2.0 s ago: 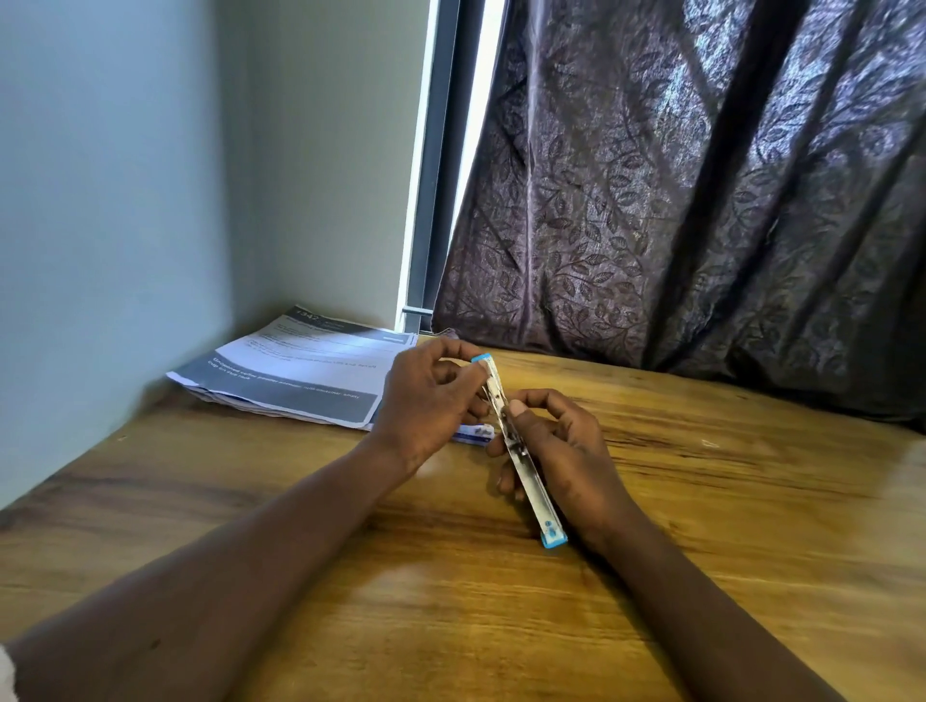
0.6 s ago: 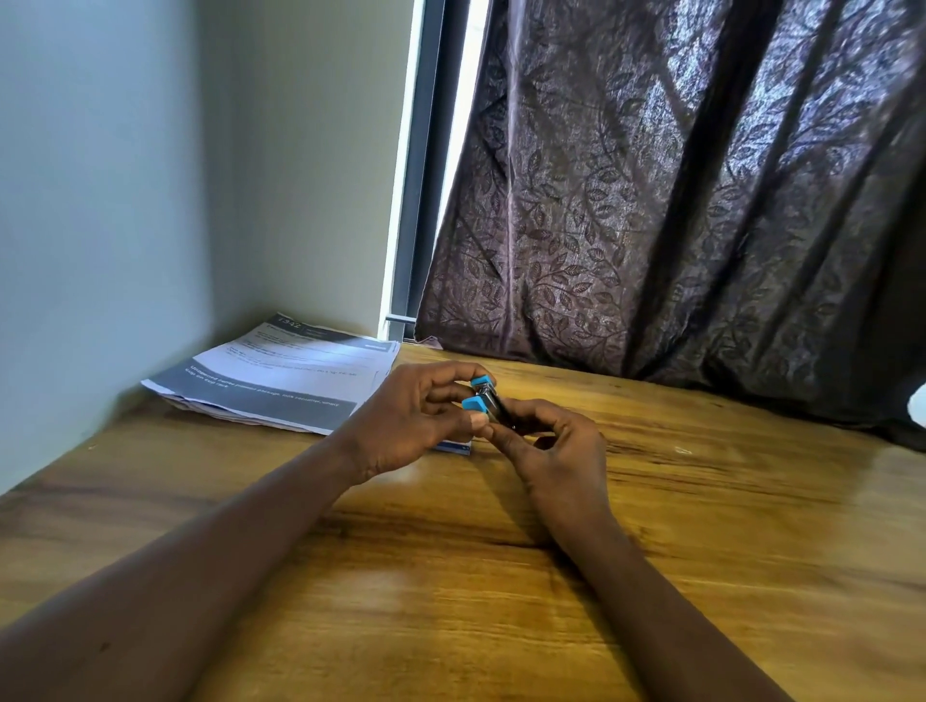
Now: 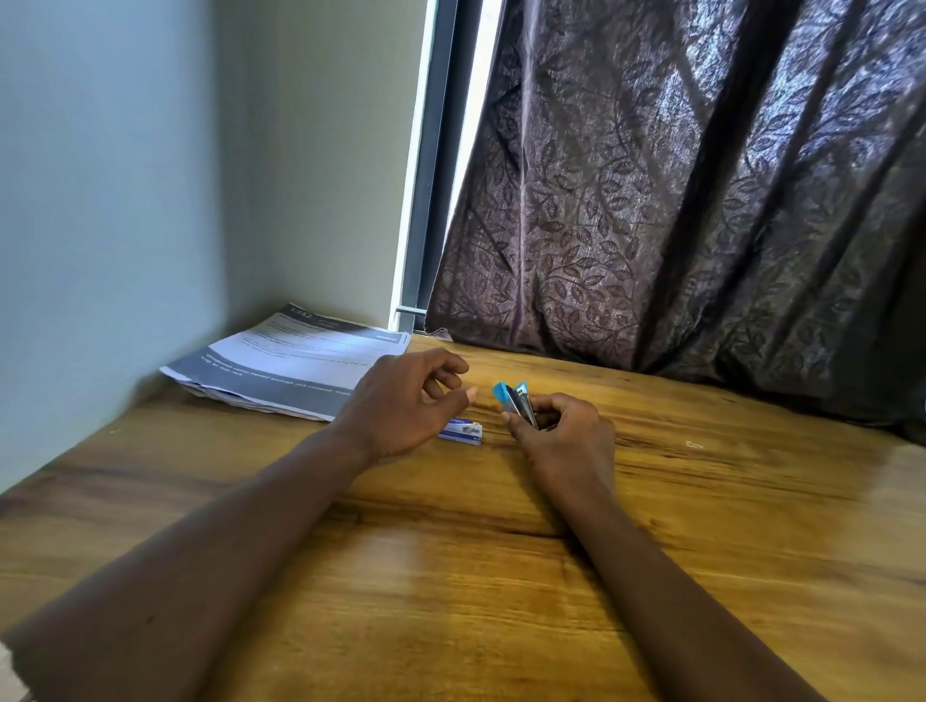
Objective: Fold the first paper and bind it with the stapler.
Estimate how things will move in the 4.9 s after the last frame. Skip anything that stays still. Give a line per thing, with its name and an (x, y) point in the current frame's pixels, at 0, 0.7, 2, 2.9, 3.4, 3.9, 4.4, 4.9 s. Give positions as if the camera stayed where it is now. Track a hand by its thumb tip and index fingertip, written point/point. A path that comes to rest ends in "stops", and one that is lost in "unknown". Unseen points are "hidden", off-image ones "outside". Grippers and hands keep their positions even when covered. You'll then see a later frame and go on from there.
metal stapler with blue tips: (521, 408) (524, 435) stops
printed paper sheet numbered 1342: (294, 363) (294, 363) (235, 359) (339, 319) (767, 465) (813, 558) (752, 544) (761, 547)
left hand: (476, 387)/(466, 362) (339, 375)/(331, 337) (315, 369)/(296, 334) (336, 326)/(347, 318) (592, 478)/(593, 458) (675, 555)/(679, 543) (655, 529)/(651, 519) (718, 575)/(663, 508)
right hand: (504, 409)/(522, 410) (412, 406)/(423, 383) (372, 347)/(388, 344) (476, 332)/(472, 322) (758, 490)/(766, 481) (743, 509)/(719, 484) (666, 496)/(648, 469) (682, 494)/(660, 468)

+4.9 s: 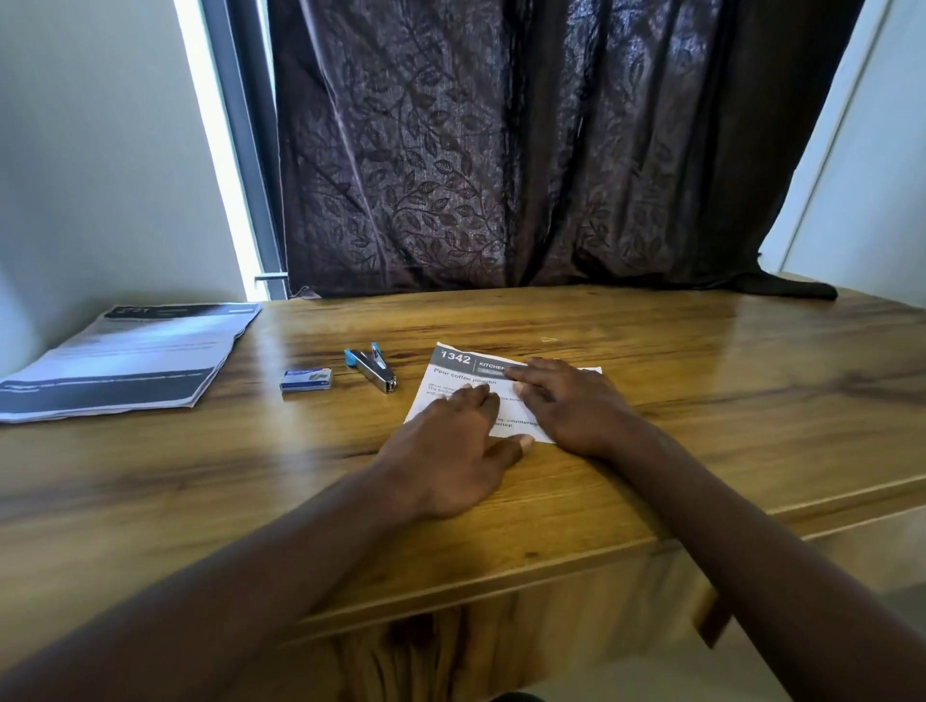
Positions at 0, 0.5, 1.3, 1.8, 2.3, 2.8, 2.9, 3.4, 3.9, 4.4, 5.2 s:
metal stapler with blue tips: (372, 369) (372, 369) (372, 369) (372, 369) (372, 369) (372, 369) (372, 369) (372, 369) (389, 358) (402, 332) (391, 355)
printed paper sheet numbered 1342: (506, 401) (498, 392) (529, 400) (494, 408) (475, 403) (478, 408) (479, 408) (490, 412) (493, 410) stops
left hand: (532, 439)/(501, 398) (507, 428)/(485, 387) (507, 422)/(506, 372) (503, 423)/(496, 379) (438, 341)/(438, 302) (442, 345)/(436, 332) (437, 344)/(431, 330) (406, 334)/(362, 320) (384, 359)/(371, 352) (395, 351)/(398, 322) (415, 347)/(405, 345)
right hand: (516, 381)/(503, 364) (517, 385)/(502, 361) (584, 372)/(579, 359) (474, 351)/(495, 359) (467, 331)/(494, 343) (443, 344)/(441, 341) (442, 345)/(445, 346) (452, 353)/(463, 359) (456, 351)/(463, 355) stops

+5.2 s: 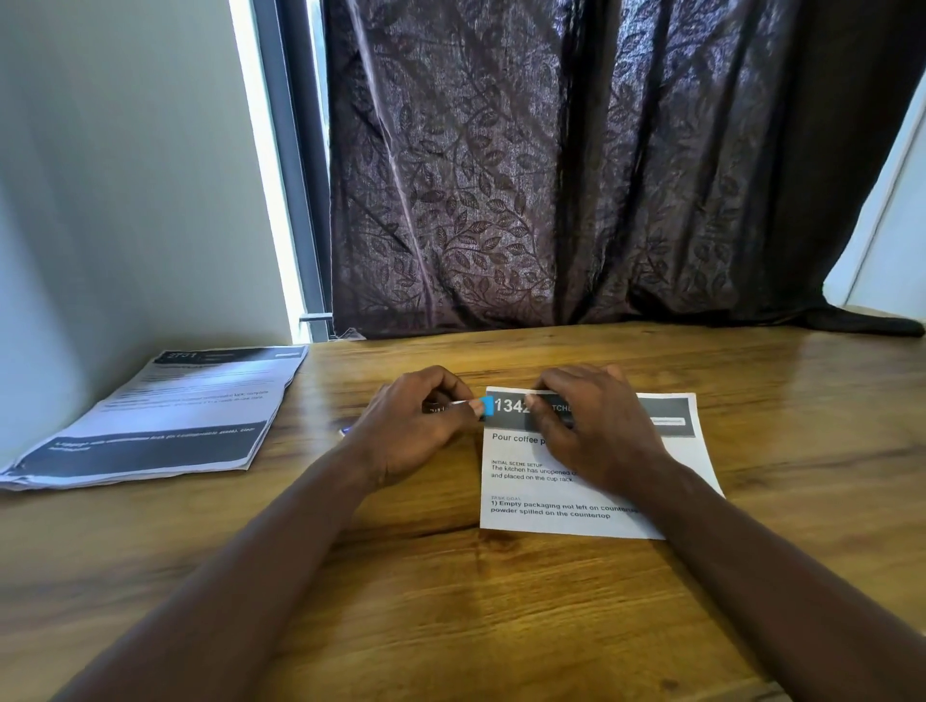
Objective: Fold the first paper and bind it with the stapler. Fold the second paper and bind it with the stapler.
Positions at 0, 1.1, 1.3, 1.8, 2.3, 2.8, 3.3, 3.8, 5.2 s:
metal stapler with blue tips: (454, 408) (457, 422) (460, 423) (452, 414) (451, 427) (450, 438) stops
printed paper sheet numbered 1342: (579, 472) (577, 474) (582, 471) (595, 464) (603, 450) (537, 327) (539, 357) (551, 360) (551, 360)
printed paper sheet numbered 2731: (176, 411) (176, 411) (176, 411) (176, 411) (176, 411) (176, 411) (176, 411) (176, 411) (206, 403)
left hand: (488, 403)/(474, 400) (488, 423)/(491, 429) (488, 427)/(490, 422) (479, 419)/(468, 403) (517, 417)/(507, 388) (453, 329)/(457, 337) (472, 350)/(466, 346) (490, 319)/(470, 342) (215, 392)/(177, 384)
right hand: (529, 399)/(537, 406) (518, 403)/(526, 405) (520, 400)/(528, 404) (540, 389)/(548, 393) (555, 364)/(561, 373) (592, 365)/(629, 337) (558, 402)/(583, 385) (555, 395)/(579, 370) (242, 384)/(303, 358)

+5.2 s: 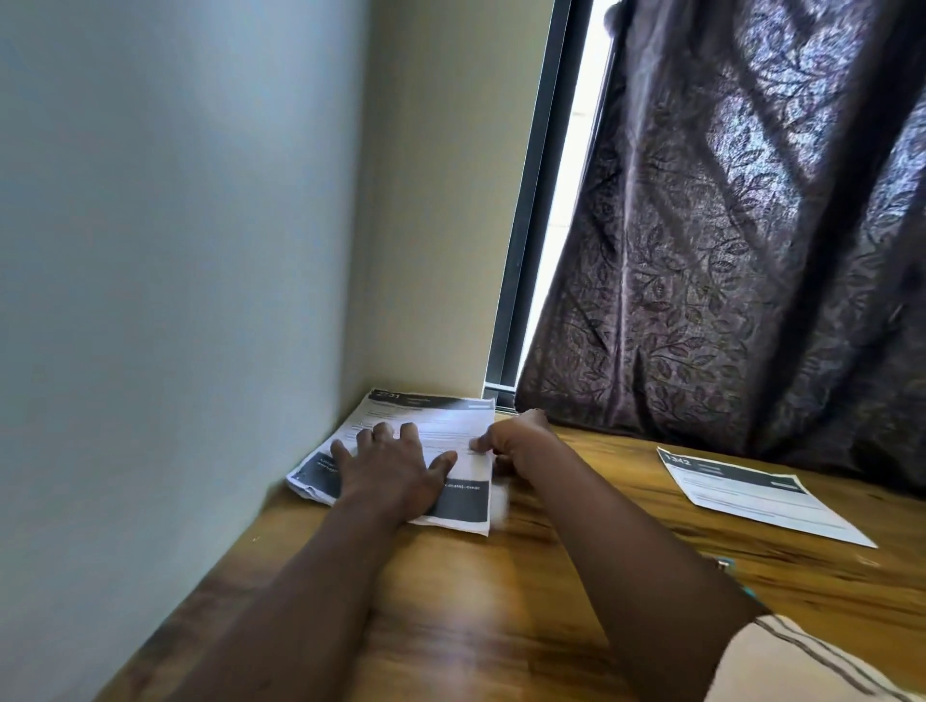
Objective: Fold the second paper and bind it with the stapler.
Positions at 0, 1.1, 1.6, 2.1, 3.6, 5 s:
printed paper sheet numbered 2731: (417, 452) (692, 438) outside outside (914, 667) outside
left hand: (451, 449)/(409, 430) (592, 411)/(601, 378) (832, 522)/(840, 509) outside outside/(895, 645) outside
right hand: (462, 445)/(508, 431) (837, 419)/(828, 382) outside outside outside (742, 540)/(761, 556)

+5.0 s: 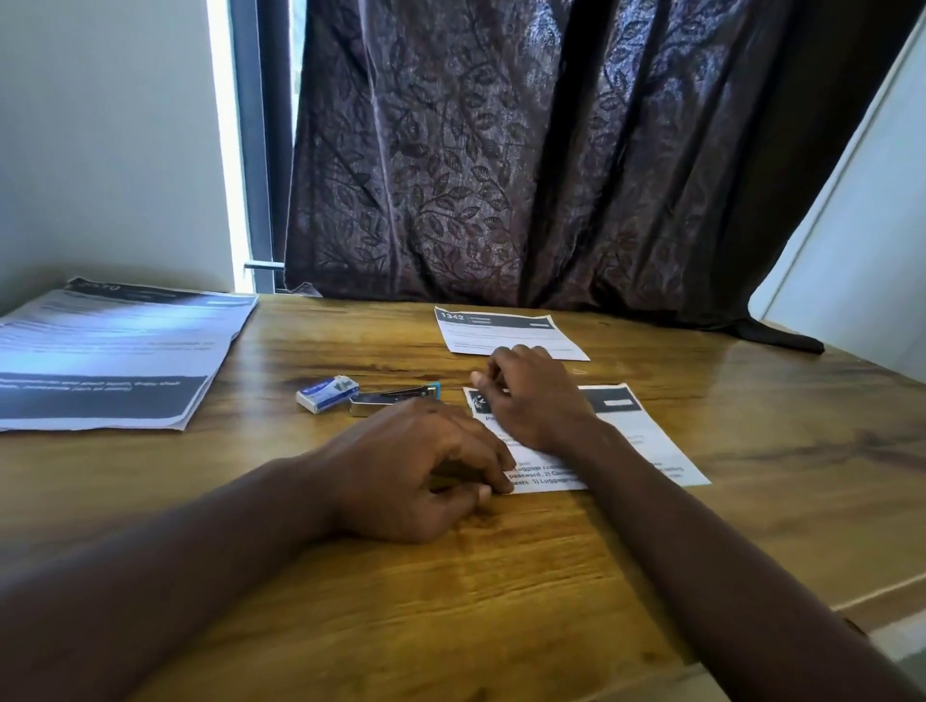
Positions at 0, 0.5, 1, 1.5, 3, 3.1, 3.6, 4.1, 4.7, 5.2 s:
metal stapler with blue tips: (394, 400) (404, 402) (429, 414) (433, 407) (428, 415) (430, 433) (442, 409) (436, 408) (444, 394) (422, 419)
printed paper sheet numbered 2731: (586, 439) (584, 439) (578, 437) (574, 430) (547, 433) (550, 433) (550, 445) (548, 445) (558, 442) (568, 445)
left hand: (485, 486)/(514, 481) (424, 421)/(428, 373) (432, 409)/(454, 393) (430, 405)/(445, 389) (447, 425)/(451, 409) (443, 447)/(441, 416) (458, 419)/(447, 409) (456, 420)/(439, 414) (461, 410)/(451, 398) (423, 436)/(414, 419)
right hand: (474, 373)/(491, 383) (489, 351)/(514, 392) (490, 334)/(520, 376) (482, 328)/(508, 364) (474, 332)/(473, 338) (476, 330)/(476, 337) (478, 332)/(476, 347) (472, 328)/(465, 367) (502, 316)/(482, 364) (496, 318)/(517, 372)

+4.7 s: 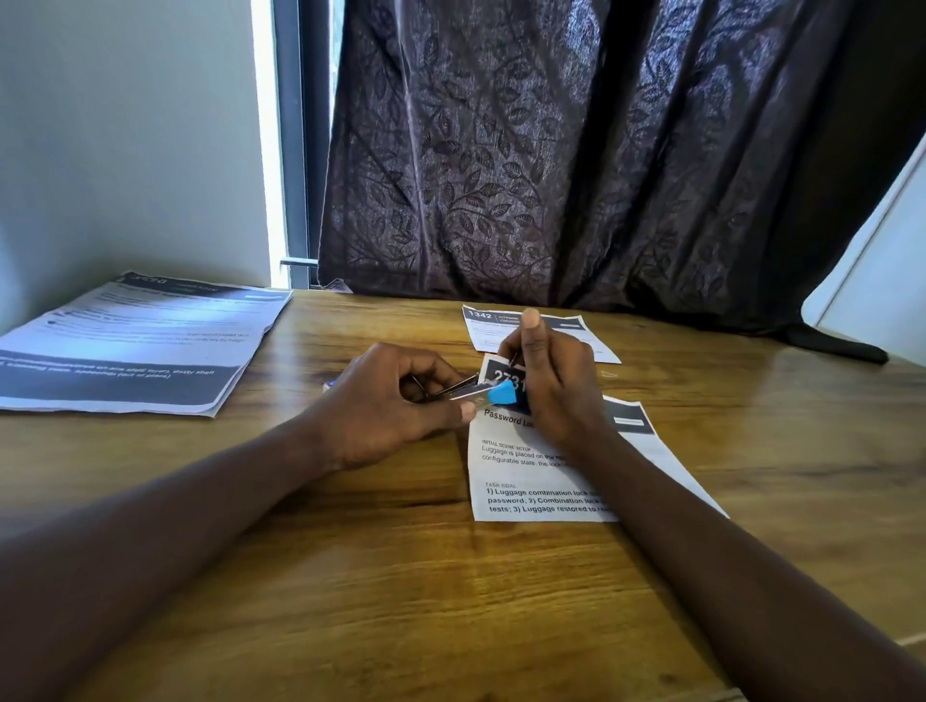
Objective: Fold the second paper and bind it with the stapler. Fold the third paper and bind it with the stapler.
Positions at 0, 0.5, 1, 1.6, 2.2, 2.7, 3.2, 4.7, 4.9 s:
metal stapler with blue tips: (463, 391) (436, 415) (422, 436) stops
printed paper sheet numbered 2731: (582, 446) (594, 449) (607, 436) (567, 285) (536, 326) (548, 331) (546, 334) (532, 337) (532, 337)
left hand: (480, 408)/(472, 395) (441, 432)/(434, 415) (515, 398)/(487, 397) (477, 271)/(474, 287) (485, 309)/(470, 312) (514, 354)/(495, 333) (500, 348)/(492, 333) (182, 330)/(139, 296) (167, 341)/(105, 321)
right hand: (527, 313)/(505, 362) (520, 315)/(541, 371) (534, 299)/(552, 353) (644, 301)/(671, 293) (568, 361)/(590, 364) (571, 359)/(612, 340) (568, 357)/(608, 344) (405, 355)/(401, 351) (365, 343)/(365, 341)

